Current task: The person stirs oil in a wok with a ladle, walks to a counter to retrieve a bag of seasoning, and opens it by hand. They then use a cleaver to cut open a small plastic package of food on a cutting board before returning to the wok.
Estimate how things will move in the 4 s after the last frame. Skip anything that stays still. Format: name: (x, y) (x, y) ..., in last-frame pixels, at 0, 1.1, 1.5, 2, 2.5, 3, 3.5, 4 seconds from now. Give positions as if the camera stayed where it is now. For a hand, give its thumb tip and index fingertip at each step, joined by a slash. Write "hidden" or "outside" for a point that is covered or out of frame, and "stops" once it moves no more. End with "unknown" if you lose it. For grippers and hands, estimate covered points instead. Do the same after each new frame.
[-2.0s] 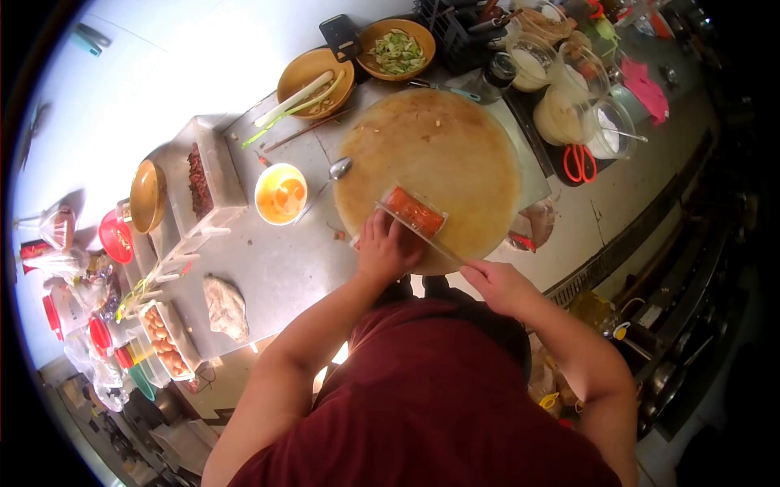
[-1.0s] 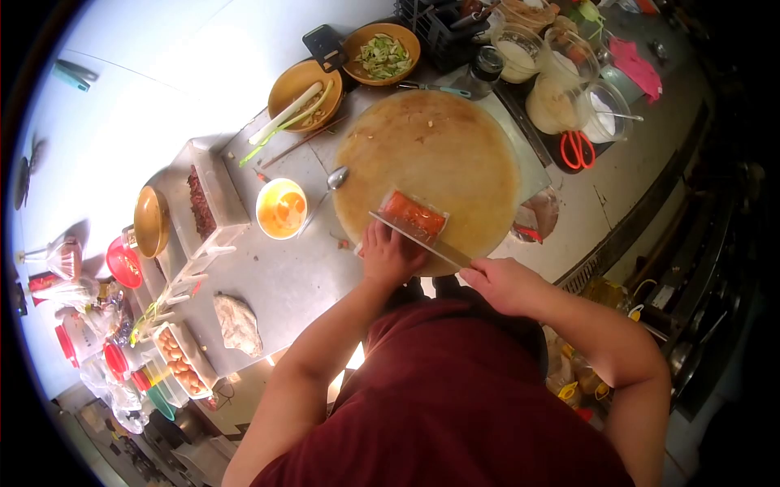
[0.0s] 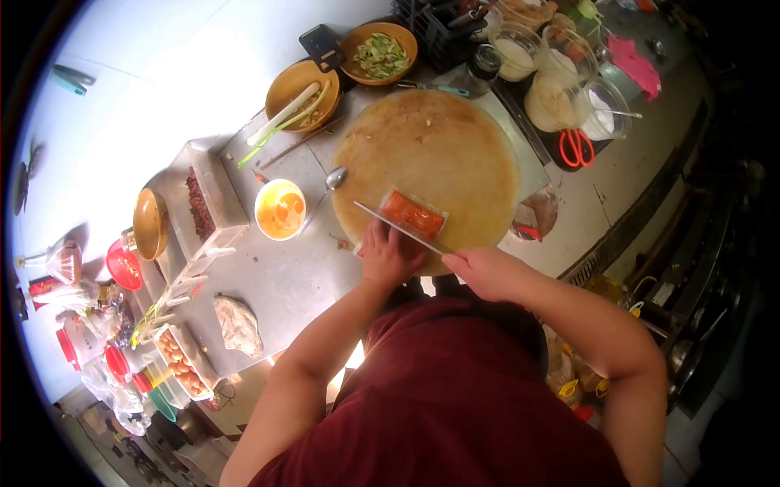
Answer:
steel cleaver with dark handle: (406, 231) (412, 232) (456, 255) (461, 230) (419, 238) (403, 231) (355, 208) (381, 217)
right hand: (450, 259)/(462, 273) (461, 260)/(484, 284) (502, 285)/(510, 293) (517, 247)/(530, 285) (468, 261)/(468, 261) (450, 258)/(458, 262) (415, 234)/(428, 241) (444, 248)/(456, 254)

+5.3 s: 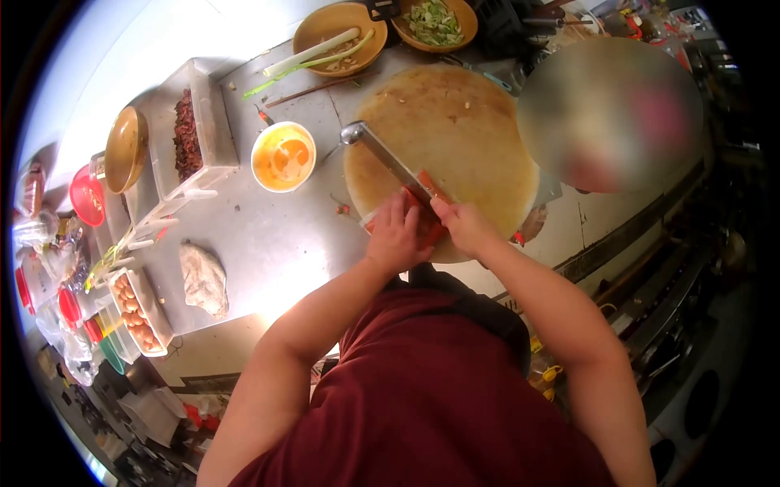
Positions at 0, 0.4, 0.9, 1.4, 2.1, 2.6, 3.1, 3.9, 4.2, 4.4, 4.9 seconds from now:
steel cleaver with dark handle: (395, 167) (400, 144) (425, 122) (532, 173) (539, 163) (616, 232) hidden hidden hidden hidden hidden
plastic package of red seasoning: (423, 219) (427, 227) (418, 239) (377, 152) (377, 152) (377, 152) hidden hidden hidden hidden hidden
narrow piece of red seasoning package: hidden hidden hidden (455, 220) (491, 213) (606, 321) (665, 312) (705, 222) (714, 188) (715, 180) (728, 225)
left hand: (427, 246)/(415, 205) (428, 253)/(426, 208) (421, 260)/(419, 220) (439, 205)/(454, 184) (488, 216)/(489, 215) (609, 308)/(597, 322) (671, 305)/(665, 305) (708, 214)/(705, 220) (716, 180)/(714, 185) (715, 175)/(715, 180) (730, 220)/(728, 222)
right hand: (436, 204)/(439, 223) (436, 193)/(433, 214) (449, 161)/(436, 194) (524, 215)/(536, 220) (531, 243)/(539, 236) (612, 328)/(621, 305) (662, 320)/(661, 314) (703, 271)/(700, 270) (716, 242)/(714, 242) (717, 235)/(715, 234) (727, 232)/(725, 231)

